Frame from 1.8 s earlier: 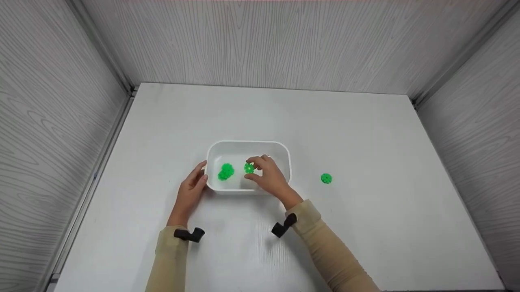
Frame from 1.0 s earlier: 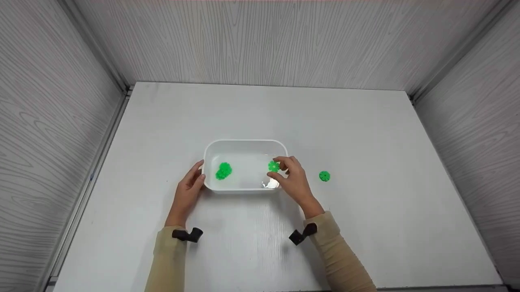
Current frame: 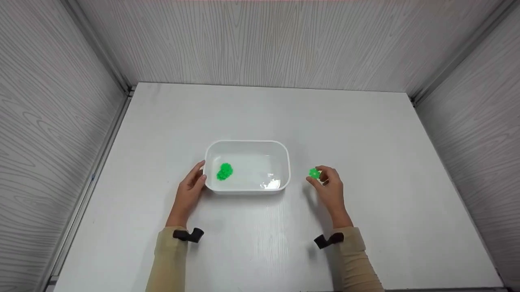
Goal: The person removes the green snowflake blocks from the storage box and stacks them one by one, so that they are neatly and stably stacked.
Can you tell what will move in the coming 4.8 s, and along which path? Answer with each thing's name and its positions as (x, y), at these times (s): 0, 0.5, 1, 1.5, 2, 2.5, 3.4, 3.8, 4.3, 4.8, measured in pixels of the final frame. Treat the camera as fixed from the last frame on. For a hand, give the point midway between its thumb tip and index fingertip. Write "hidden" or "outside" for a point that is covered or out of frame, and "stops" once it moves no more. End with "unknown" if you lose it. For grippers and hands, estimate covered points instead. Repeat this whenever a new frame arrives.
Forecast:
green snowflake block: (314, 174) (327, 176) stops
right hand: (307, 169) (320, 171) (319, 172) (320, 171) (320, 171) (320, 174) (296, 170) (284, 165) (259, 161) (240, 161)

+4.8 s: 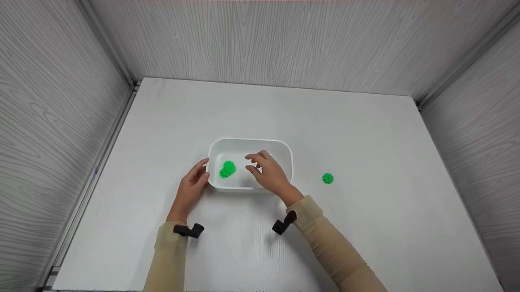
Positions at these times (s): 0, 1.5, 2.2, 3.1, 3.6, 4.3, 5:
green snowflake block: (231, 168) (231, 168) (233, 166) (248, 158) (263, 154) (291, 156) (317, 165)
right hand: (243, 159) (226, 166) (229, 163) (244, 154) (260, 152) (287, 153) (313, 163)

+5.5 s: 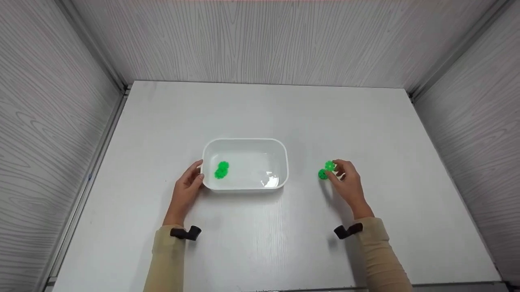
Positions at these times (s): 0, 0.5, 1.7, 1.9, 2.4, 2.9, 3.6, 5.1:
right hand: (326, 163) (322, 169) (320, 167) (320, 166) (311, 163) (294, 159) (263, 156) (218, 163)

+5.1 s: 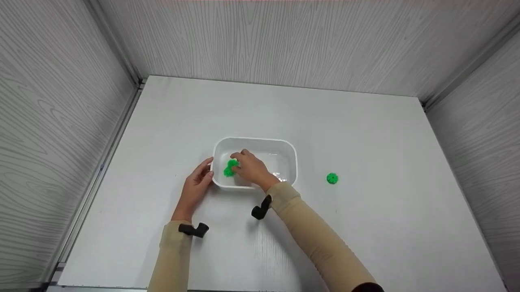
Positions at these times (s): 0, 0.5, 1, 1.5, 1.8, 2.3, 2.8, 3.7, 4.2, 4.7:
green snowflake block: (232, 164) (232, 164) (234, 166) (237, 161) (242, 161) (255, 161) (264, 158) (302, 160) (329, 166) (341, 172)
right hand: (228, 160) (226, 160) (228, 162) (231, 158) (235, 159) (248, 158) (258, 155) (297, 154) (322, 161) (334, 166)

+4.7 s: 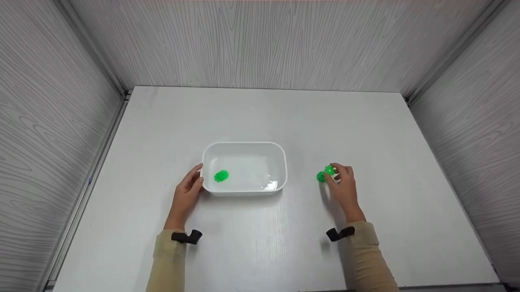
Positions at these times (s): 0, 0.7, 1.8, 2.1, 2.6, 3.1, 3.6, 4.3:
right hand: (323, 165) (318, 170) (318, 171) (321, 173) (315, 173) (298, 172) (279, 166) (251, 163)

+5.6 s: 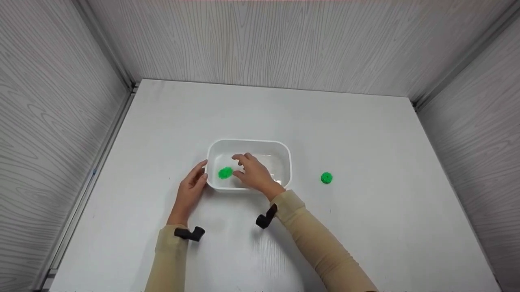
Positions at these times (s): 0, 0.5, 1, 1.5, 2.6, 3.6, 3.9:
green snowflake block: (227, 171) (227, 171) (228, 171) (229, 167) (250, 164) (283, 163) (295, 166)
right hand: (230, 161) (225, 165) (222, 170) (223, 164) (243, 161) (276, 159) (289, 160)

